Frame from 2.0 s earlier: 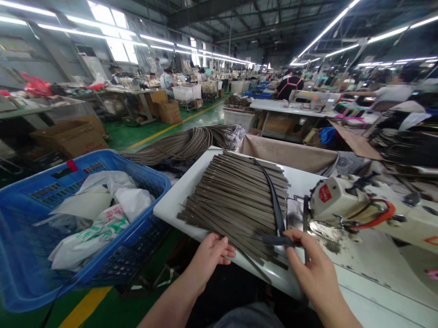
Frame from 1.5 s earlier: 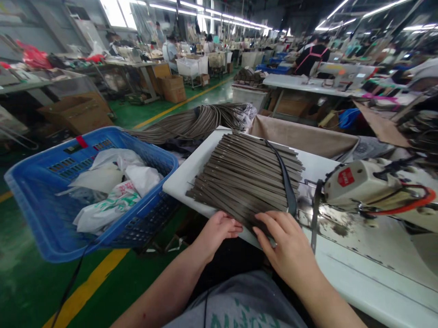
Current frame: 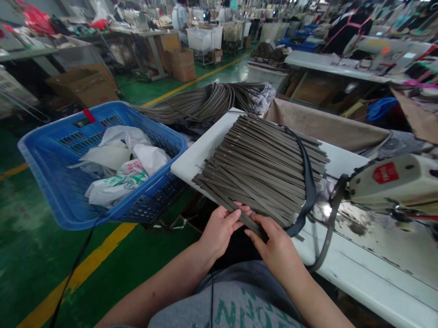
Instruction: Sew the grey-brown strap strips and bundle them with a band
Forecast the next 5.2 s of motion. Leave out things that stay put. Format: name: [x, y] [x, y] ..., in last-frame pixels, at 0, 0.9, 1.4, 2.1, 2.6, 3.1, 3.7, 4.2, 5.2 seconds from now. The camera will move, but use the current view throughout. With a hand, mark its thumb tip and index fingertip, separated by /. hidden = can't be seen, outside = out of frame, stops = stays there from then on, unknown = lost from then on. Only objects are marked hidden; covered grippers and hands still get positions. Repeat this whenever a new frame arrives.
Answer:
bunch of grey-brown strap strips: [240, 213] [235, 215] [236, 220] [235, 218] [233, 220] stops
left hand: [243, 210]/[241, 206] [241, 209]/[237, 206] [242, 203]/[239, 208] [239, 204]/[238, 208] [237, 204]/[235, 210] [240, 207]/[236, 208] [243, 208]/[236, 210] [236, 209]/[235, 210] [239, 210]/[237, 214]
right hand: [249, 228]/[249, 217] [251, 228]/[248, 218] [262, 220]/[257, 207] [257, 220]/[260, 203] [256, 226]/[252, 215] [253, 224]/[254, 210] [253, 228]/[247, 215] [254, 225]/[250, 214] [258, 218]/[256, 205]

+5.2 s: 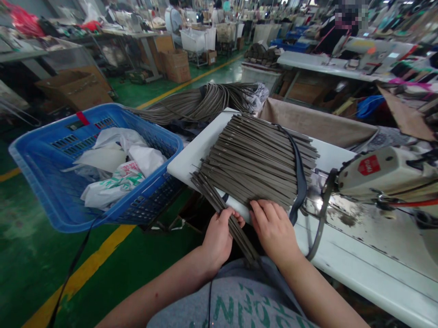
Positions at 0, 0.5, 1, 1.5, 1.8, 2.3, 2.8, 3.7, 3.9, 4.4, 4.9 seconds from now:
right hand: [254, 213]/[251, 201] [254, 216]/[249, 204] [253, 213]/[252, 201] [253, 215]/[250, 203] [252, 214]/[250, 207] [255, 220]/[250, 209] [256, 224]/[248, 210] [254, 217]/[254, 203] [254, 218]/[253, 205] [251, 222]/[246, 220] [252, 217]/[250, 225]

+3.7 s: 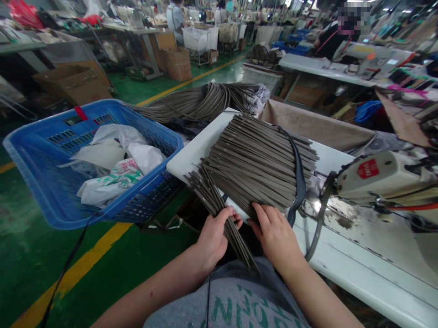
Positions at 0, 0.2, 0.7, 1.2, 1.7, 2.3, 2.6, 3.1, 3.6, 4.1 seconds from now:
left hand: [233, 205]/[230, 208] [236, 207]/[232, 207] [237, 210]/[234, 206] [240, 209]/[234, 208] [240, 208]/[235, 210] [237, 210]/[232, 209] [237, 211]/[234, 207] [238, 207]/[235, 207] [236, 207]/[236, 206] [240, 209]/[238, 204]
right hand: [253, 217]/[252, 203] [252, 218]/[252, 205] [250, 221]/[245, 219] [251, 217]/[249, 225] [252, 217]/[247, 224] [255, 219]/[253, 209] [255, 220]/[253, 213] [250, 225]/[246, 226] [260, 212]/[259, 203] [258, 213]/[252, 215]

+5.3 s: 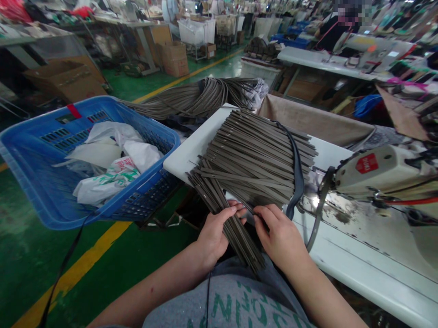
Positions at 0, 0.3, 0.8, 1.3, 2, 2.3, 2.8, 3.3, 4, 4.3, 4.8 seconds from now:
right hand: [257, 215]/[252, 213] [254, 219]/[248, 217] [253, 215]/[248, 213] [266, 192]/[264, 182] [252, 208]/[253, 197] [255, 205]/[256, 192] [257, 206]/[255, 197] [254, 211]/[250, 200] [255, 208]/[253, 198] [256, 207]/[254, 200] [253, 208]/[251, 201]

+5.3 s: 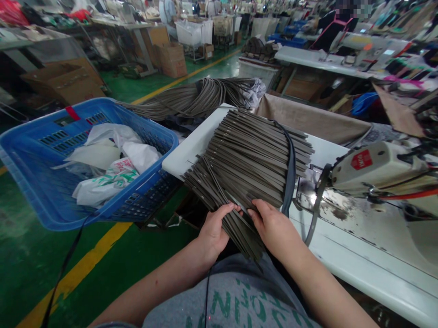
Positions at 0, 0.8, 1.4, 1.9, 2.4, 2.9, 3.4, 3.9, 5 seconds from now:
right hand: [252, 209]/[250, 203] [255, 225]/[249, 220] [252, 225]/[243, 211] [253, 214]/[247, 211] [256, 208]/[253, 202] [251, 210]/[248, 207] [256, 213]/[251, 204] [253, 210]/[250, 205] [248, 219]/[243, 216]

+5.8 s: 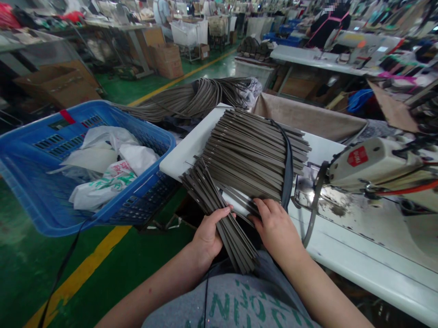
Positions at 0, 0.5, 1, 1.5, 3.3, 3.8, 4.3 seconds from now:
bunch of grey-brown strap strips: [220, 212] [220, 212] [220, 213] [218, 218] hidden outside hidden
right hand: [254, 213]/[252, 201] [254, 214]/[249, 207] [251, 219]/[239, 215] [252, 212]/[244, 204] unknown

